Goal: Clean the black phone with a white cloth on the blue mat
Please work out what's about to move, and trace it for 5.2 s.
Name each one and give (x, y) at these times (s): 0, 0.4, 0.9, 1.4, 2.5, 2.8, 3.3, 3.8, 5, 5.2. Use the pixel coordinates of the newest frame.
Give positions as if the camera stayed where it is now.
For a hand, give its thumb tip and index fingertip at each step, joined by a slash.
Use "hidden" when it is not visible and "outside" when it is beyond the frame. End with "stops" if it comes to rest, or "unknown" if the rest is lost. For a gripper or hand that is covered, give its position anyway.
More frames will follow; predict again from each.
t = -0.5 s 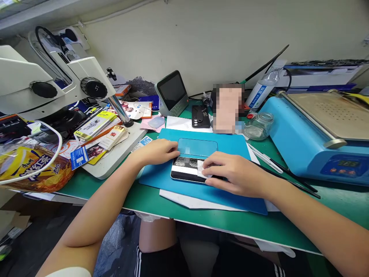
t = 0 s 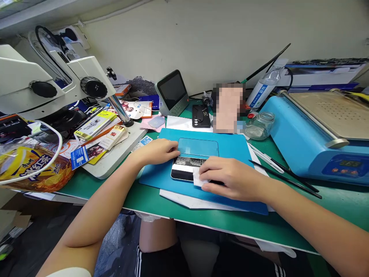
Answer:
white cloth: (198, 178) (204, 174) (199, 179) (191, 167) (185, 160) (190, 163) (186, 165) (188, 171) (207, 175) (214, 178)
right hand: (205, 184)/(203, 184) (206, 179)/(207, 181) (204, 184)/(201, 182) (198, 187)/(191, 177) (192, 201)/(180, 167) (193, 193)/(184, 173) (194, 202)/(182, 174) (198, 205)/(187, 180) (208, 175)/(210, 180) (210, 173)/(216, 181)

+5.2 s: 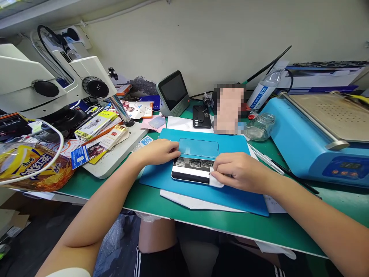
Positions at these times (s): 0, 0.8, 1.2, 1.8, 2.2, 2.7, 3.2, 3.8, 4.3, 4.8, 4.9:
white cloth: (215, 178) (214, 175) (216, 180) (215, 171) (202, 170) (191, 173) (195, 180) (194, 167) (186, 169) (187, 176) (193, 169)
right hand: (211, 174)/(217, 182) (212, 177)/(214, 180) (214, 179)/(217, 183) (211, 170)/(215, 176) (205, 179)/(200, 175) (200, 203)/(190, 180) (201, 196)/(196, 188) (200, 192)/(188, 173) (200, 213)/(180, 173) (198, 204)/(183, 182) (198, 189)/(189, 179)

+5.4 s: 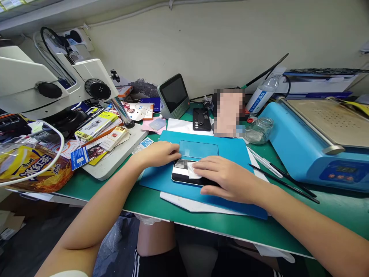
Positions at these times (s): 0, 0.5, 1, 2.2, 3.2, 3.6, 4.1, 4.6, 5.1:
white cloth: (194, 170) (188, 179) (197, 174) (200, 173) (197, 180) (199, 174) (200, 181) (199, 173) (208, 182)
right hand: (200, 193)/(190, 174) (199, 203)/(187, 185) (201, 186)/(193, 178) (203, 182)/(202, 181) (203, 189)/(198, 185) (204, 183)/(200, 182) (204, 185)/(204, 186) (205, 180)/(203, 181) (206, 181)/(209, 185)

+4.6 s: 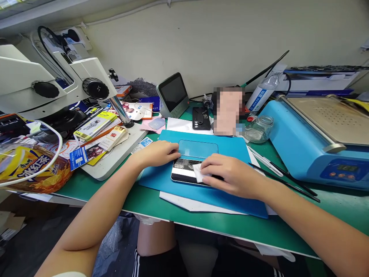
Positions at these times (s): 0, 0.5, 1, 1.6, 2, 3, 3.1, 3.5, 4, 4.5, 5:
white cloth: (199, 172) (208, 182) (201, 177) (202, 185) (194, 174) (190, 178) (196, 170) (195, 168) (185, 172) (191, 173) (194, 171)
right hand: (205, 180)/(203, 180) (206, 181)/(209, 185) (206, 181)/(205, 184) (204, 186)/(206, 188) (201, 188)/(195, 180) (198, 199)/(192, 182) (198, 187)/(195, 178) (195, 187)/(192, 174) (195, 212)/(182, 176) (197, 200)/(187, 179) (196, 197)/(191, 176)

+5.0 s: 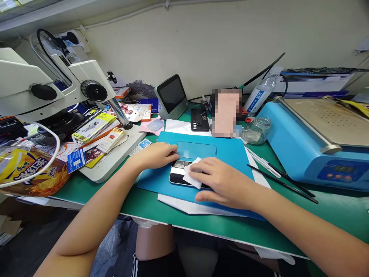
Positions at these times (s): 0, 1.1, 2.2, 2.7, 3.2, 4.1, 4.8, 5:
white cloth: (192, 173) (194, 178) (203, 178) (209, 173) (202, 179) (191, 184) (194, 179) (200, 173)
right hand: (194, 200)/(188, 178) (199, 200)/(191, 185) (206, 176)/(202, 178) (209, 159)/(203, 154) (202, 183)/(199, 183) (197, 208)/(191, 191) (198, 193)/(194, 188) (201, 182)/(196, 180)

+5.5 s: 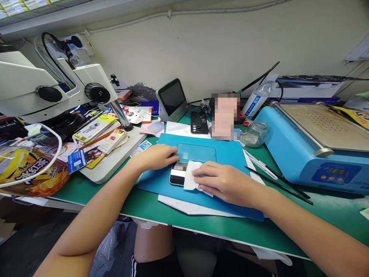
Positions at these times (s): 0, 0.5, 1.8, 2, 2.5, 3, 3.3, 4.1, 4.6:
white cloth: (195, 177) (191, 175) (203, 175) (196, 179) (203, 175) (203, 181) (204, 182) stops
right hand: (201, 184)/(193, 182) (204, 181)/(190, 182) (203, 184)/(197, 179) (202, 190)/(194, 183) (203, 181)/(200, 179) (203, 185)/(200, 186) (203, 184)/(201, 187) (218, 140)/(222, 139) (204, 174)/(198, 171)

